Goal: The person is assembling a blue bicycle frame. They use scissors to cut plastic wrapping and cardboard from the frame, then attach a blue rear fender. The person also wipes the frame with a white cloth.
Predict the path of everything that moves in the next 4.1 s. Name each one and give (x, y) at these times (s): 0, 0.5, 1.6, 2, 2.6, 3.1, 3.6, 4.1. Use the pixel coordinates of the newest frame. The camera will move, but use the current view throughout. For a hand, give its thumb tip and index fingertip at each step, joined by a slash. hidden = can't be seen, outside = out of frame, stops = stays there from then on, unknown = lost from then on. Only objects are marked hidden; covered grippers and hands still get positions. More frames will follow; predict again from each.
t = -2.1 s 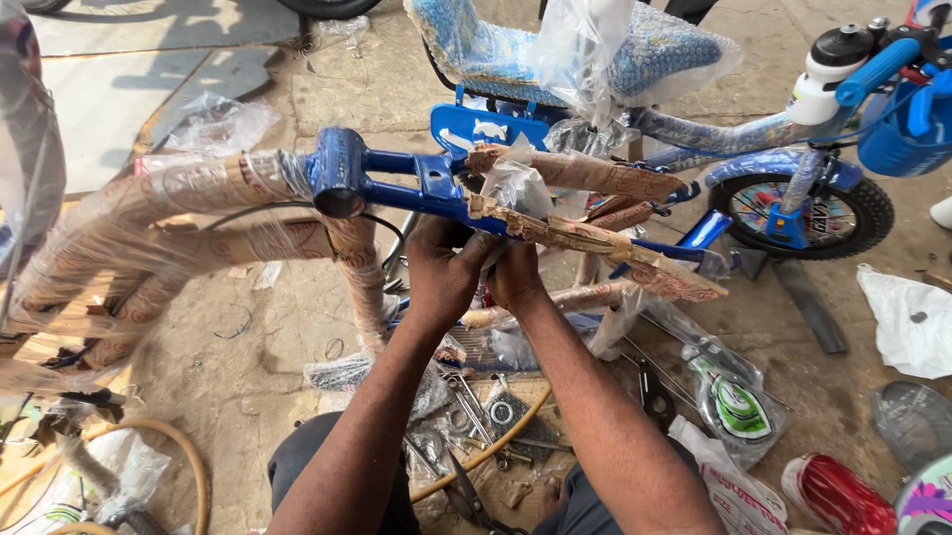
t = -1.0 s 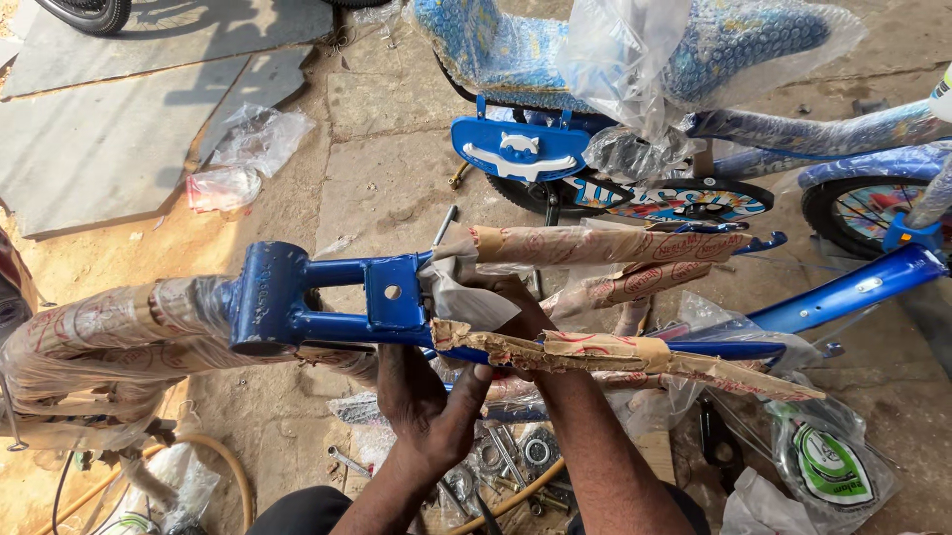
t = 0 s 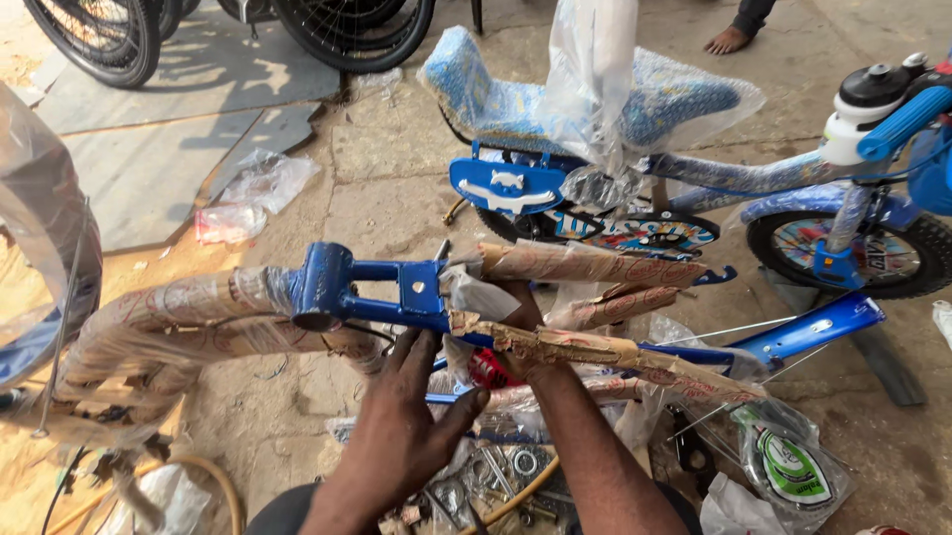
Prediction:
blue rear fender: (781, 340) (742, 322) (707, 315) (706, 306) (698, 312) (712, 317) (694, 319) hidden
left hand: (474, 393)/(441, 327) (410, 256)/(410, 230) (418, 277)/(401, 264) (409, 275)/(389, 254) (403, 268)/(389, 250) (400, 268)/(383, 250) (402, 263)/(397, 240) (463, 378)/(473, 367)
right hand: (499, 331)/(484, 262) (490, 330)/(471, 272) (476, 324)/(463, 270) (460, 329)/(450, 273) (453, 320)/(445, 265) stops

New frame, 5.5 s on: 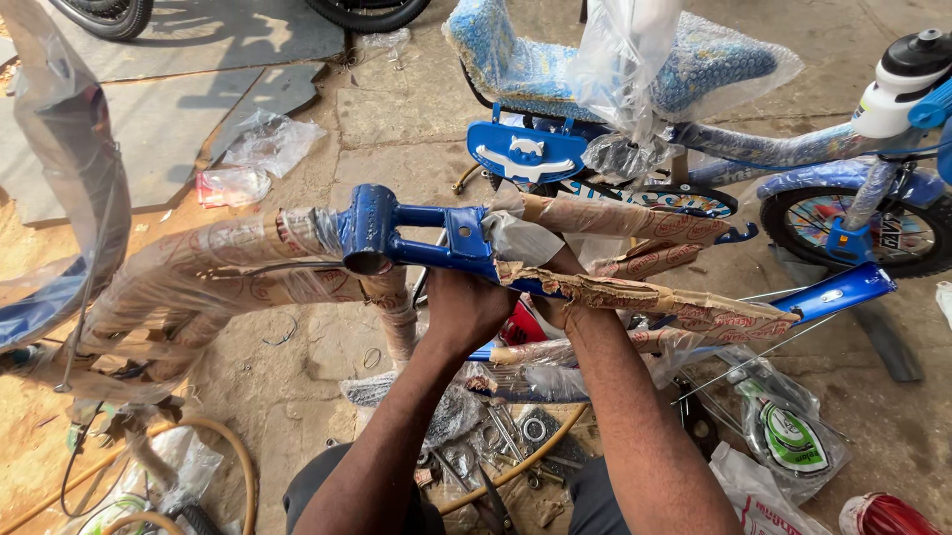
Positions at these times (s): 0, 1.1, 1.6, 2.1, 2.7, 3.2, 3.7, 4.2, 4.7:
blue rear fender: (803, 305) (782, 267) (777, 293) (781, 319) (781, 319) (774, 312) (771, 316) (605, 363) (587, 374)
blue bicycle frame wrapped in cardboard: (372, 241) (369, 260) (336, 256) (356, 239) (357, 244) (358, 243) (372, 240) (376, 235) (412, 209)
left hand: (524, 262)/(497, 242) (535, 287)/(504, 264) (495, 308)/(467, 283) (480, 403)/(487, 389) (451, 297)/(442, 288) (449, 259)/(449, 244) (451, 259)/(447, 241) (450, 251)/(456, 237) (472, 244)/(473, 234)
right hand: (518, 243)/(514, 261) (515, 228)/(491, 206) (473, 237)/(491, 217) (478, 222)/(493, 211) (474, 225)/(495, 217) (482, 223)/(499, 217) (488, 224)/(496, 211) (492, 223)/(494, 209) (527, 207)/(520, 192)

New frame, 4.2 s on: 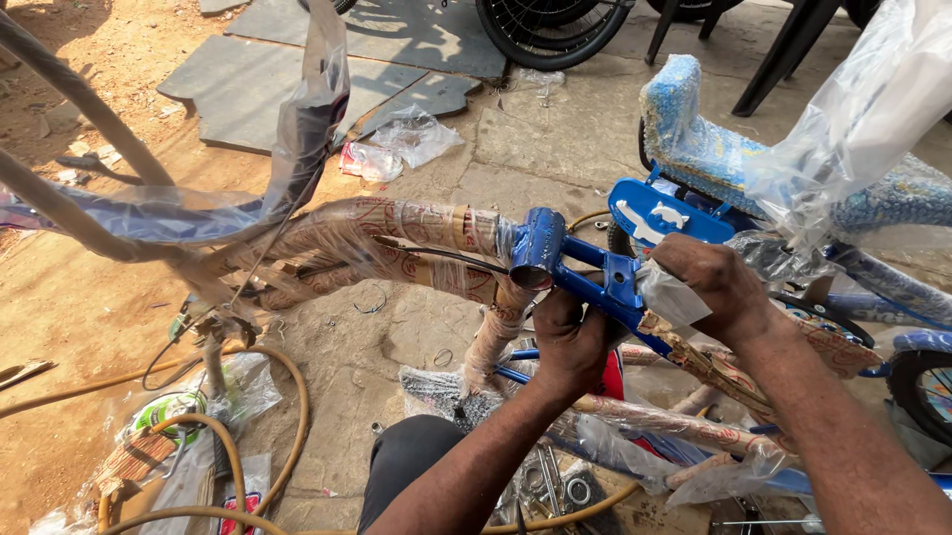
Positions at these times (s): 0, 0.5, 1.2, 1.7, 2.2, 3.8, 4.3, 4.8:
blue rear fender: (714, 461) (677, 464) (664, 458) (631, 444) (660, 449) (685, 498) stops
blue bicycle frame wrapped in cardboard: (535, 256) (567, 243) (567, 243) (571, 244) (551, 252) (537, 233) (536, 257) (519, 269)
yellow hose: (216, 431) (216, 431) (216, 431) (216, 431) (216, 431) (244, 499) stops
left hand: (605, 295)/(615, 284) (621, 295)/(625, 286) (620, 293)/(626, 287) (625, 289)/(632, 282) (608, 294)/(613, 284) (244, 510)/(231, 509) (506, 475)/(507, 463) (536, 497)/(534, 478)
right hand: (649, 283)/(656, 270) (682, 279)/(682, 263) (677, 281)/(673, 260) (678, 286)/(665, 249) (655, 293)/(652, 270) (682, 260)/(683, 255) (670, 281)/(674, 284) (644, 300)/(664, 304)

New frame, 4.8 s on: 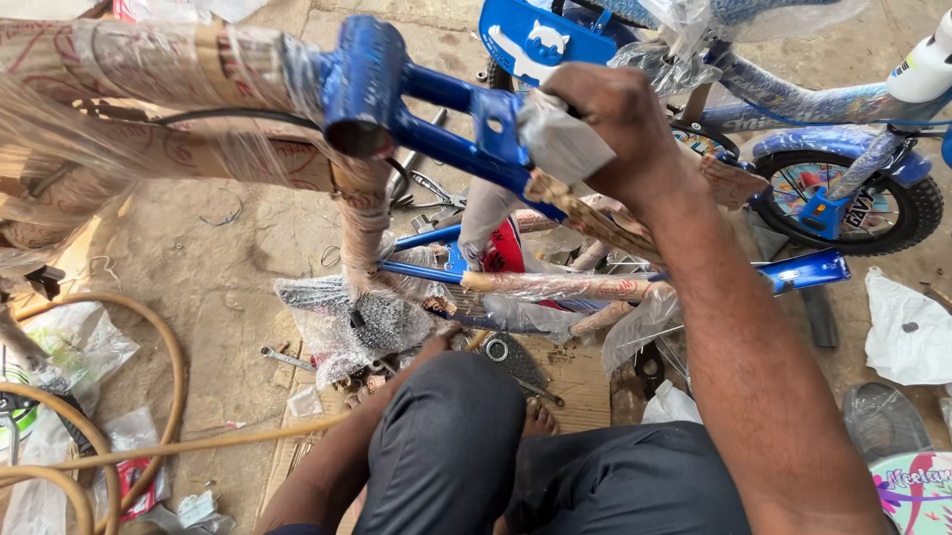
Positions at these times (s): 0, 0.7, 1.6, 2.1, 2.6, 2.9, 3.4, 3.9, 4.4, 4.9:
blue bicycle frame wrapped in cardboard: (364, 101) (423, 34) (404, 147) (392, 220) stops
yellow hose: (89, 453) outside outside (3, 436) stops
left hand: (454, 362)/(450, 346) outside outside (409, 264)/(392, 224) (425, 270)/(433, 256) (384, 242)/(400, 231) (373, 314)/(378, 315) (396, 374)/(403, 367) (426, 361)/(433, 335) (418, 363)/(415, 363)
right hand: (521, 113)/(544, 114) (544, 75)/(555, 78) unknown

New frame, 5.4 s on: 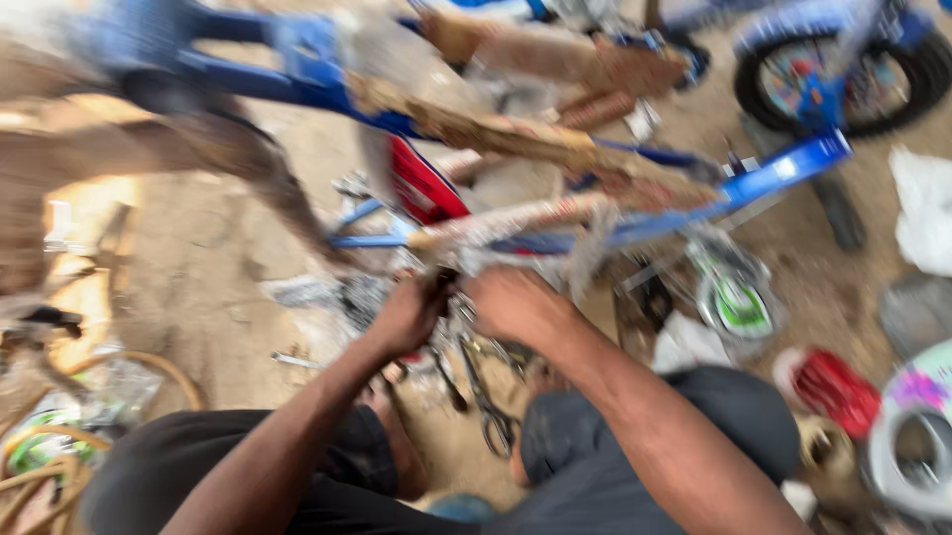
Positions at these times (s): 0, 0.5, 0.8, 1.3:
blue rear fender: (684, 213) (684, 213) (658, 216) (664, 215)
red-handled screwdriver: hidden (479, 256) (762, 25) (575, 155)
brown-handled screwdriver: (448, 382) (513, 368) stops
left hand: (449, 288)/(453, 281) (405, 197)/(390, 168) (423, 153)/(354, 106) (408, 184)/(401, 178)
right hand: (482, 319)/(480, 296) (506, 306)/(487, 265) (658, 108)/(675, 54) (576, 152)/(568, 150)

